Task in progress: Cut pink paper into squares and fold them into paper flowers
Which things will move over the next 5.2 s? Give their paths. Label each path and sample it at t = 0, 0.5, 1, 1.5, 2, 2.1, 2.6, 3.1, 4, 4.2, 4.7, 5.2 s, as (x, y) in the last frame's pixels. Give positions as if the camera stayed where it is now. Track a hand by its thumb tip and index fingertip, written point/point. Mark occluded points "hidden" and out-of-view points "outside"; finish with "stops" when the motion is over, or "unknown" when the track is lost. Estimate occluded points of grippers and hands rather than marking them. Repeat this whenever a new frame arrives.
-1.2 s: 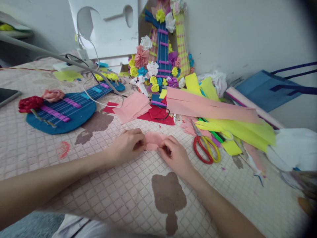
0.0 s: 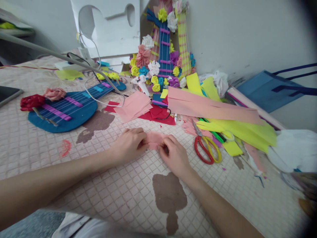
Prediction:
left hand: (145, 144)/(143, 146) (146, 144)/(143, 146) (142, 144)/(147, 146) (143, 145)/(146, 142) (141, 133)/(143, 129) (143, 134)/(145, 131) (145, 137)/(149, 128) (149, 133)/(145, 133) (143, 132)/(146, 130) (146, 134)/(150, 127) (144, 136)/(145, 135) (146, 138)/(144, 141)
right hand: (160, 146)/(162, 150) (160, 146)/(161, 148) (162, 147)/(158, 148) (162, 147)/(160, 147) (175, 137)/(174, 138) (172, 139)/(171, 140) (166, 142)/(167, 143) (171, 136)/(171, 135) (167, 144)/(161, 145) (165, 144)/(162, 139) (165, 145)/(160, 146) (165, 145)/(162, 147)

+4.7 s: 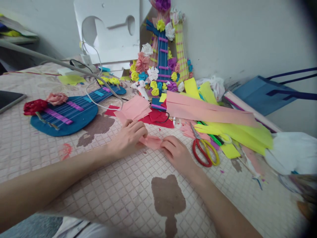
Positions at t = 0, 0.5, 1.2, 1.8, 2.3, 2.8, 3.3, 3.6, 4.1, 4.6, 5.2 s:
left hand: (143, 139)/(144, 139) (145, 141)/(144, 144) (143, 146)/(144, 149) (143, 145)/(141, 147) (143, 145)/(140, 147) (143, 145)/(141, 147) (141, 145)/(140, 146) (141, 145)/(148, 148) (140, 145)/(143, 143) (145, 147)/(149, 143) (145, 148)/(142, 147)
right hand: (163, 148)/(159, 149) (164, 148)/(160, 150) (161, 153)/(158, 155) (159, 150)/(160, 153) (159, 149)/(160, 152) (159, 149)/(159, 152) (158, 149)/(159, 152) (160, 150)/(155, 150) (161, 150)/(158, 146) (158, 153)/(153, 147) (157, 151)/(159, 152)

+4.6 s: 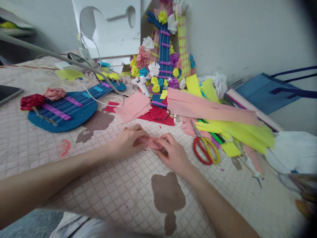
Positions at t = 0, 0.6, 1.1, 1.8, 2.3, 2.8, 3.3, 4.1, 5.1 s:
left hand: (145, 144)/(149, 140) (145, 146)/(142, 144) (144, 143)/(140, 145) (143, 144)/(145, 145) (141, 141)/(146, 135) (143, 141)/(148, 142) (148, 146)/(147, 143) (143, 134)/(143, 137) (143, 133)/(144, 135)
right hand: (158, 151)/(153, 144) (158, 148)/(159, 149) (158, 146)/(159, 149) (160, 146)/(157, 146) (160, 144)/(157, 136) (159, 149)/(154, 144) (161, 144)/(155, 145) (161, 138)/(161, 140) (160, 138)/(160, 136)

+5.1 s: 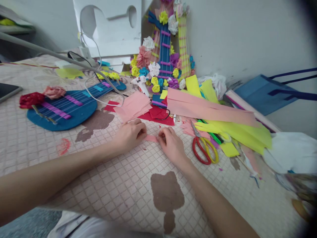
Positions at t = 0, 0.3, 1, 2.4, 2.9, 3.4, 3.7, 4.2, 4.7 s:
left hand: (143, 133)/(143, 135) (143, 133)/(144, 135) (154, 139)/(150, 137) (150, 135)/(147, 138) (150, 136)/(148, 138) (154, 138)/(151, 137) (153, 130)/(151, 137) (152, 135)/(151, 135) (151, 133)/(150, 136)
right hand: (159, 137)/(160, 136) (160, 137)/(160, 137) (160, 137)/(159, 140) (159, 140)/(161, 143) (161, 138)/(160, 142) (162, 136)/(162, 140) (163, 136)/(164, 140) stops

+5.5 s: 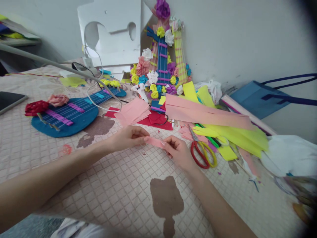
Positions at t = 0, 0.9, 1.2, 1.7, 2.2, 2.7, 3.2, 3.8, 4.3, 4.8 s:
pink paper square: (155, 142) (195, 136) stops
red and yellow scissors: (201, 149) (200, 149) (220, 144) (196, 150) (199, 151) stops
left hand: (150, 140)/(149, 140) (191, 133)/(191, 137) (187, 134)/(187, 138) (185, 133)/(184, 133) (136, 122)/(138, 124) (131, 118)/(133, 119) (131, 118)/(130, 120) (131, 119)/(129, 122) (131, 119)/(133, 119) (134, 119)/(133, 122)
right hand: (162, 143)/(163, 147) (198, 149)/(203, 143) (215, 145)/(225, 143) (196, 150)/(202, 147) (182, 148)/(181, 149) (158, 153)/(156, 156) (158, 154)/(156, 157) (159, 153)/(156, 157) (159, 152)/(157, 156) (160, 152)/(157, 151)

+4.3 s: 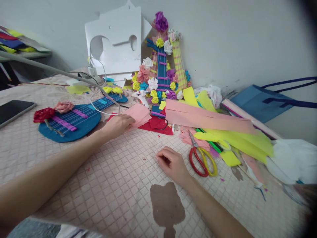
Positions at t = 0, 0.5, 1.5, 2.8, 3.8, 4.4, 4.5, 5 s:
pink paper square: (137, 116) (137, 116) (147, 145) (154, 147) stops
left hand: (132, 124)/(134, 124) (135, 125)/(134, 127) (146, 151)/(147, 154) (146, 153)/(147, 156) (148, 151)/(147, 152) (148, 151)/(147, 151) stops
right hand: (159, 158)/(157, 161) (161, 157)/(157, 156) (163, 160)/(155, 158) (164, 158)/(161, 160) (159, 153)/(158, 155) (158, 153)/(158, 154) stops

